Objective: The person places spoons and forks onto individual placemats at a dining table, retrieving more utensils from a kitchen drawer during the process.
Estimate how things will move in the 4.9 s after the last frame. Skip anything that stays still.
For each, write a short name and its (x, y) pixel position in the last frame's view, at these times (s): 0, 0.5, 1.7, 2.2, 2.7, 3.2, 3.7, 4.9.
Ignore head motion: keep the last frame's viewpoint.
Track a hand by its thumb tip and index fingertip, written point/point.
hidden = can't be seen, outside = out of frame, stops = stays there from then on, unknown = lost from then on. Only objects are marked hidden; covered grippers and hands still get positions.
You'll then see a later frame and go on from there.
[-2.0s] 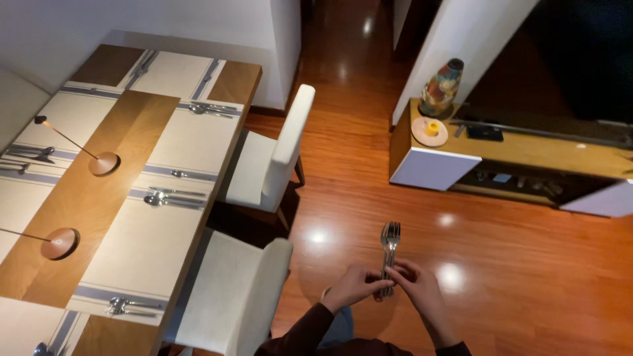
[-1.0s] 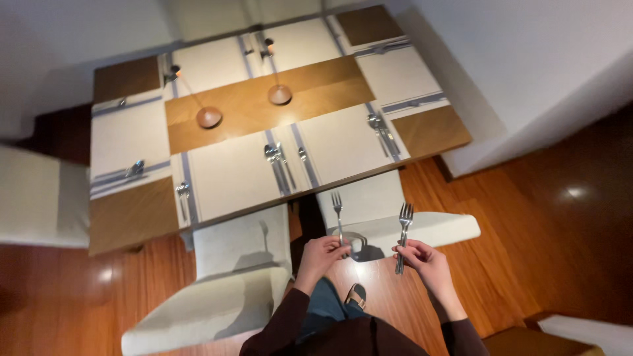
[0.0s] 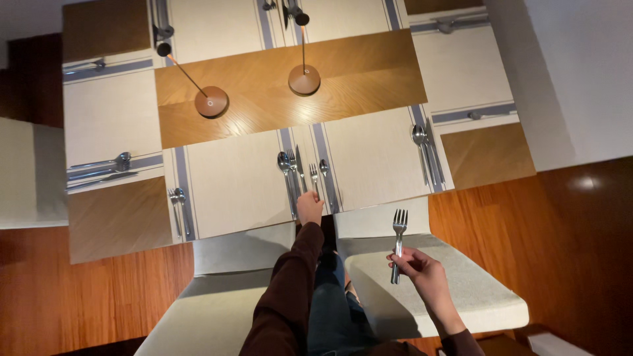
small silver fork: (398, 243) (396, 238) (469, 263) (621, 331) outside (617, 164) (508, 120) (483, 118)
small silver fork: (398, 243) (396, 236) (480, 267) outside (632, 257) (611, 209) (569, 186) (571, 174)
left hand: (323, 201)/(320, 200) (325, 197)/(322, 192) (432, 253)/(430, 248) outside outside/(630, 263) (618, 207)/(610, 206) (576, 184)/(568, 185) (581, 171)/(578, 172)
right hand: (395, 258)/(393, 254) (392, 249)/(391, 247) (480, 287)/(476, 273) outside outside outside (532, 119)/(530, 118) (504, 115)/(505, 113)

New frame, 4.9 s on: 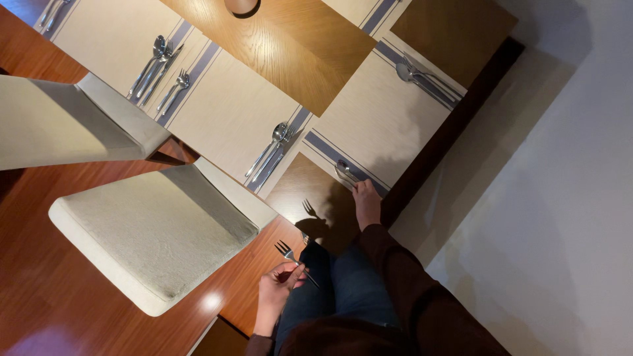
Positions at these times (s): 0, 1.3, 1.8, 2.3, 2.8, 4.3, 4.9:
small silver fork: (296, 263) (289, 226) (340, 175) (427, 39) outside outside outside
left hand: (303, 269)/(303, 268) (302, 227)/(299, 228) (348, 177)/(344, 178) (386, 119)/(369, 76) (367, 113)/(373, 75) (344, 157)/(345, 151) (223, 346)/(228, 335)
right hand: (353, 188)/(355, 188) (321, 209)/(321, 205) (348, 183)/(346, 172) (438, 33)/(436, 31) outside (378, 102)/(372, 105) (228, 279)/(228, 278)

